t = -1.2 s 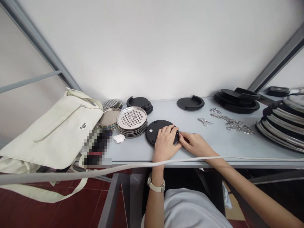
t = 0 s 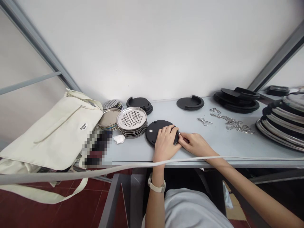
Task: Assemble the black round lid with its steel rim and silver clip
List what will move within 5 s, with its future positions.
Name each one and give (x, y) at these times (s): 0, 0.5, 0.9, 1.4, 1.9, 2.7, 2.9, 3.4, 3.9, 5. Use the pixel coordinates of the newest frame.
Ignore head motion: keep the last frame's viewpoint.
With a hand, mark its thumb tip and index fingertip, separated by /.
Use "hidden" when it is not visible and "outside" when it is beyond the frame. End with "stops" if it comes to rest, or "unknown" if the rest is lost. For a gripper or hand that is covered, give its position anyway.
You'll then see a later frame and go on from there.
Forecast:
right hand: (180, 138)/(183, 145) (179, 138)/(183, 145) (180, 139)/(183, 146) (180, 138)/(184, 145) (180, 137)/(183, 145) (180, 138)/(183, 145) (180, 139)/(184, 146) (179, 137)/(182, 145) (179, 136)/(179, 142) (180, 135)/(178, 137)

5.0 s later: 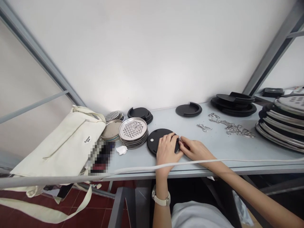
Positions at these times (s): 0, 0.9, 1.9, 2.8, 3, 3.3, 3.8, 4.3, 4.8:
small silver clip: (180, 139) (180, 140) (181, 139) (179, 137) (180, 138) (181, 139) (176, 132) (179, 136) (179, 138)
left hand: (181, 147)/(181, 138) (182, 148)/(181, 138) (181, 152)/(178, 137) (177, 153)/(175, 139) (178, 152)/(174, 139) (179, 151)/(175, 139) (178, 149)/(173, 138) (179, 148)/(173, 137) (179, 146)/(172, 135)
right hand: (181, 144)/(180, 146) (182, 144)/(180, 144) (184, 141)/(186, 148) (179, 137)/(179, 144) (180, 138)/(180, 145) (182, 141)/(183, 149) (178, 133)/(178, 140) (180, 137)/(179, 142) (180, 140)/(180, 145)

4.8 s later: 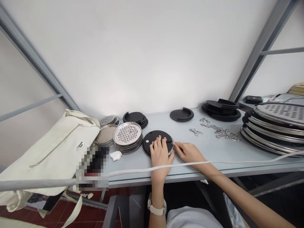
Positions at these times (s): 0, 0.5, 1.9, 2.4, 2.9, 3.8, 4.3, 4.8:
left hand: (172, 150)/(166, 139) (173, 157)/(170, 144) (100, 157)/(99, 150) (103, 154)/(100, 151) (102, 157)/(100, 152) (107, 154)/(98, 152) (170, 153)/(167, 153) (174, 129)/(172, 132)

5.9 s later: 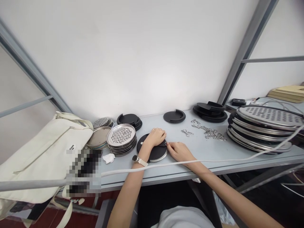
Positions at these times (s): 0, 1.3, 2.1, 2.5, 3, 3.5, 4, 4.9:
right hand: (167, 143)/(170, 152) (167, 144)/(170, 153) (167, 145)/(170, 149) (167, 145)/(169, 147) (168, 143)/(168, 146) (168, 141)/(165, 142) (169, 140)/(165, 140) (172, 140)/(172, 139)

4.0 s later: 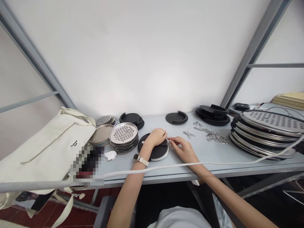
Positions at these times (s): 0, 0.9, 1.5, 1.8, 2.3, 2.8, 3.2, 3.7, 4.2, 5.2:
small silver clip: (169, 142) (172, 141) (174, 138) (175, 137) (177, 138) (175, 136) (172, 137) (174, 137) (173, 138) (167, 142)
left hand: (167, 134)/(165, 137) (167, 133)/(168, 135) (172, 140)/(173, 140) (173, 141)/(176, 139) (176, 140)/(177, 139) (176, 136)/(174, 136) (175, 138)/(171, 137) (174, 134)/(172, 136) (170, 133)/(169, 136) (164, 134)/(163, 135)
right hand: (171, 141)/(167, 141) (174, 141)/(174, 140) (175, 139)/(176, 138) (176, 137)/(178, 138) (177, 137)/(179, 137) (177, 136)/(178, 135) (175, 139)/(175, 140) (176, 137)/(177, 138) (175, 138)/(175, 139) (168, 143)/(172, 149)

